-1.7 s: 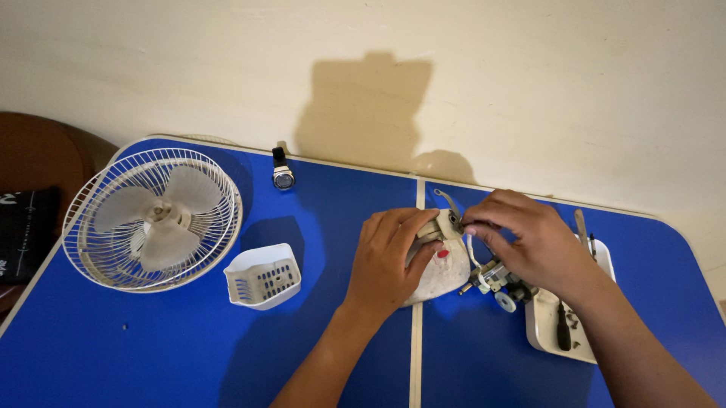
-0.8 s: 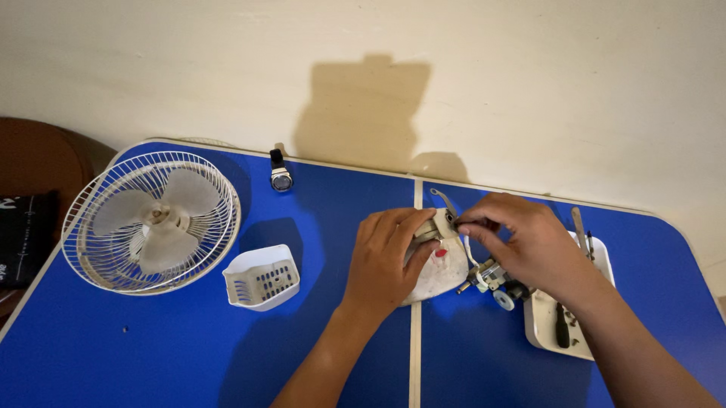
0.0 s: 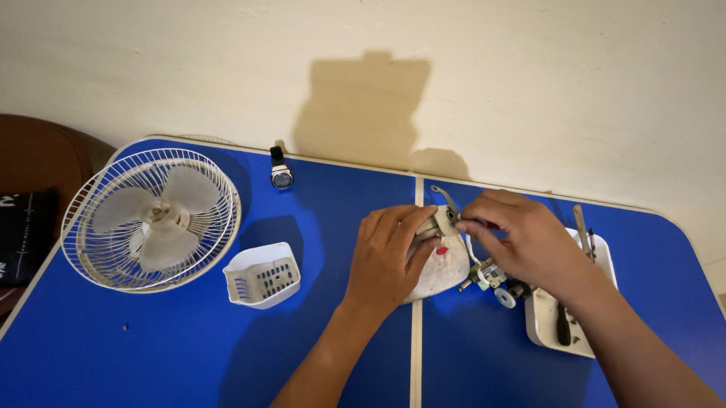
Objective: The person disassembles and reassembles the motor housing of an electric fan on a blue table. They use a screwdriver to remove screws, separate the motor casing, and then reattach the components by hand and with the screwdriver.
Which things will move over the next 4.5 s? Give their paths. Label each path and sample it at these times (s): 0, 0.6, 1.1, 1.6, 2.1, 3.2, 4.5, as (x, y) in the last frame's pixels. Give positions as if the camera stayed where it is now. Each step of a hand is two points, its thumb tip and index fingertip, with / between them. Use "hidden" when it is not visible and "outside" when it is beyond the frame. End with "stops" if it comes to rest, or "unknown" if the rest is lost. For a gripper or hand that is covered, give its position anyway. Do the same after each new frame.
red and black screwdriver: hidden hidden hidden hidden (612, 303) (649, 306) (678, 283)
left hand: (435, 243)/(431, 208) (436, 243)/(432, 208) (438, 242)/(432, 208) (438, 243)/(433, 208) (436, 243)/(431, 208) (602, 304)/(609, 285) (633, 260)/(653, 228)
right hand: (460, 231)/(466, 225) (459, 231)/(461, 222) (461, 230)/(465, 225) (467, 229)/(463, 221) (468, 234)/(465, 220) (638, 289)/(638, 279) (646, 282)/(645, 282)

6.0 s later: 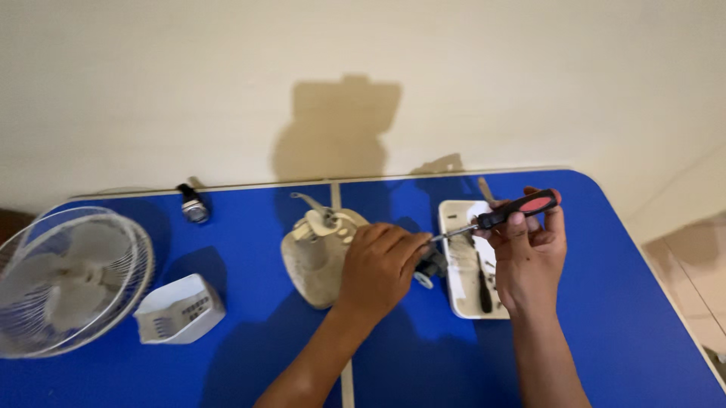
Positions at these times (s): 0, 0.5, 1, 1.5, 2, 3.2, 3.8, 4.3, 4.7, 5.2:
red and black screwdriver: (499, 215) (459, 209) (449, 190) (411, 153) (396, 153) (387, 144) (386, 141) (391, 141) (393, 144) (381, 133)
small dark screw: hidden hidden (353, 235) (334, 223) (331, 227) (333, 225) stops
left hand: (426, 249)/(427, 234) (391, 245)/(387, 233) (338, 254)/(331, 238) (318, 246)/(307, 223) (319, 242)/(289, 199) (316, 233)/(310, 216) (320, 223)/(312, 209) (319, 222)/(317, 210) (311, 219)/(309, 208) (311, 219)/(309, 208)
right hand: (516, 209)/(527, 190) (423, 221)/(425, 212) (414, 202)/(415, 201) (387, 177)/(393, 171) (379, 177)/(385, 173) (364, 189)/(364, 183) (361, 191)/(360, 189) (363, 190)/(362, 187) (360, 196)/(357, 190) (353, 198)/(355, 196)

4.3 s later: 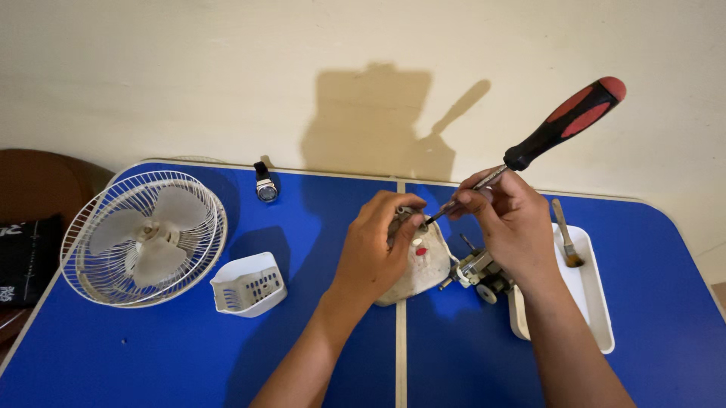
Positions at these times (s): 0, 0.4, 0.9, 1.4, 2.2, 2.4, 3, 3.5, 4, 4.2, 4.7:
red and black screwdriver: (529, 148) (529, 151) (518, 138) (525, 146) (528, 147) (528, 146) (521, 139) (529, 149) (522, 144) stops
left hand: (421, 217)/(418, 205) (414, 213)/(411, 202) (414, 213)/(412, 202) (418, 215)/(412, 201) (416, 214)/(411, 200) (416, 214)/(412, 202) (419, 215)/(414, 200) (418, 214)/(414, 201) (418, 215)/(413, 199) (417, 214)/(413, 198) (416, 210)/(412, 190)
right hand: (463, 192)/(463, 189) (459, 198)/(456, 191) (448, 199)/(451, 197) (454, 201)/(449, 198) (451, 200)/(451, 200) (453, 201)/(450, 197) (450, 200)/(445, 201) (453, 200)/(447, 202) (448, 203)/(441, 205) (445, 202)/(445, 205) (437, 202)/(445, 208)

